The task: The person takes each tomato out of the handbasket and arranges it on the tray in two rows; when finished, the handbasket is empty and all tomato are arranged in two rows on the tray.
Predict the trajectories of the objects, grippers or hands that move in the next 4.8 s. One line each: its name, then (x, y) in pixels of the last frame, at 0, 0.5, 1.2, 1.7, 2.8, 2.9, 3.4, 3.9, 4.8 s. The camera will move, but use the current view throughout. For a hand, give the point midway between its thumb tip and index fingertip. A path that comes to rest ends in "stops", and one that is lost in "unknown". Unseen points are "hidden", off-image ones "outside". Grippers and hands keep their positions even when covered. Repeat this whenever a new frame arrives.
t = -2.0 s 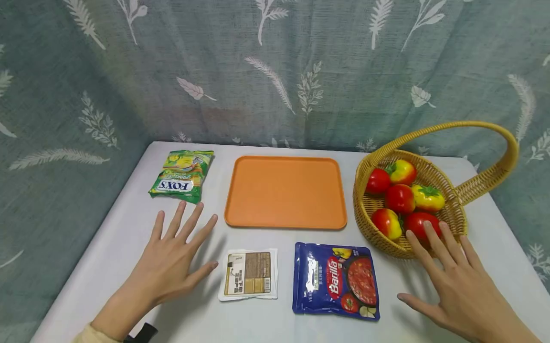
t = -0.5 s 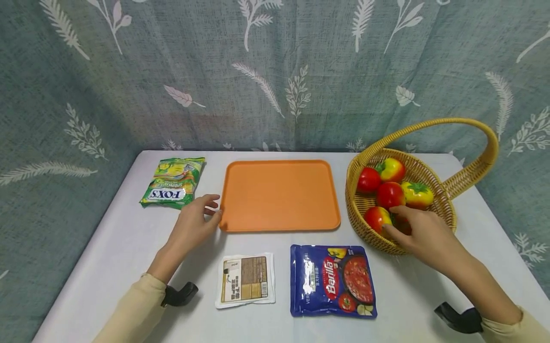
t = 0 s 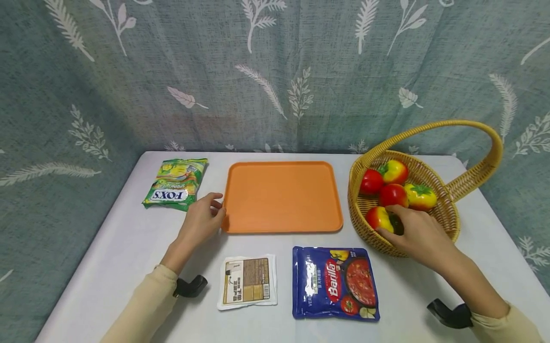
yellow-red tomato: (380, 220) (379, 220) (386, 220) (387, 220) (383, 215) (382, 215) (358, 214) (344, 210) (319, 210)
right hand: (374, 220) (369, 218) (375, 220) (378, 218) (371, 214) (370, 215) (348, 216) (334, 211) (308, 210)

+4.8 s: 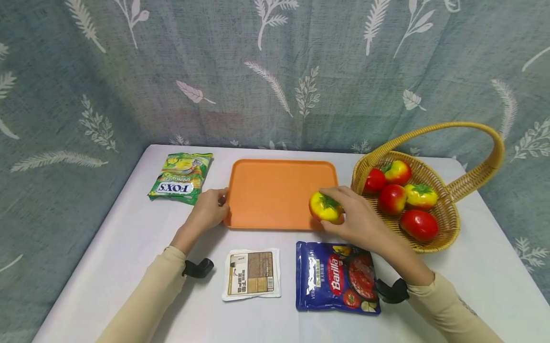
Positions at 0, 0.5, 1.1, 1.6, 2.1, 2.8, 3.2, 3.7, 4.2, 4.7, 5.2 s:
right hand: (314, 206) (306, 206) (304, 206) (306, 206) (306, 206) (310, 209) (315, 216) (327, 223) (355, 227) (379, 227) (395, 223)

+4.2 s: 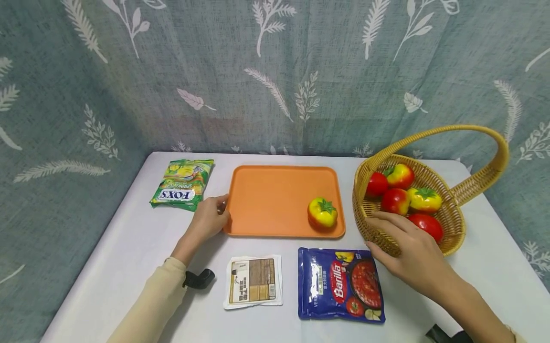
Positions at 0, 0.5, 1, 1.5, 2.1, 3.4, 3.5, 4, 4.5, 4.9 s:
right hand: (357, 232) (381, 231) (398, 227) (408, 224) (407, 225) stops

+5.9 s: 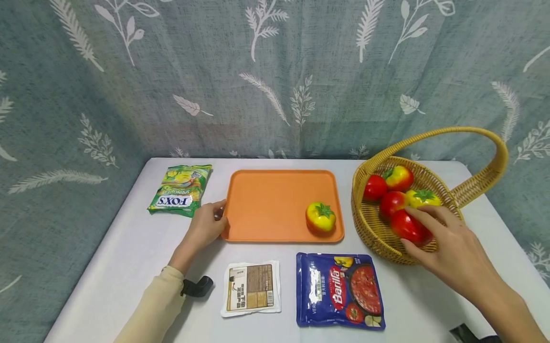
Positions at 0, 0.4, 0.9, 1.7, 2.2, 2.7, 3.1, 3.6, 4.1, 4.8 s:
red tomato: (410, 226) (404, 226) (394, 225) (367, 227) (347, 224) (329, 219) (308, 219) (289, 216) (285, 212) (277, 215)
right hand: (397, 229) (391, 227) (380, 227) (353, 228) (333, 224) (316, 221) (296, 220) (277, 218) (273, 212) (265, 215)

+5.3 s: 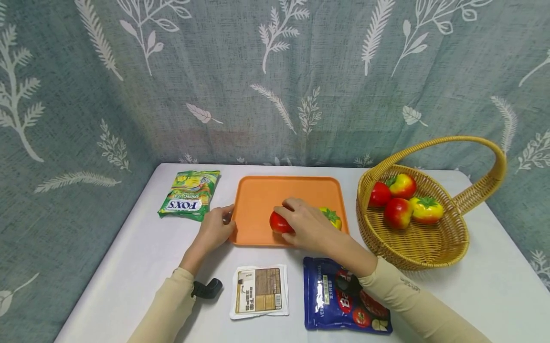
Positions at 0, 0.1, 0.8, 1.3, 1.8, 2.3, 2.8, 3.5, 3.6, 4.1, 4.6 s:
right hand: (271, 222) (271, 223) (271, 222) (269, 223) (270, 221) (276, 228) (290, 227) (341, 233) (347, 232) (364, 232) (377, 231)

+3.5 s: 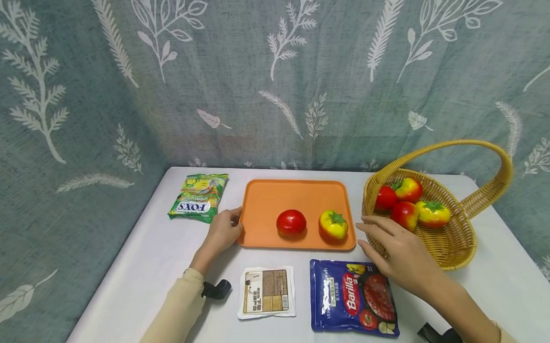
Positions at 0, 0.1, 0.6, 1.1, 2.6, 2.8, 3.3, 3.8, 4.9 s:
right hand: (348, 234) (354, 233) (370, 233) (383, 233) (405, 217) (405, 215) (396, 217) (385, 220) (392, 222)

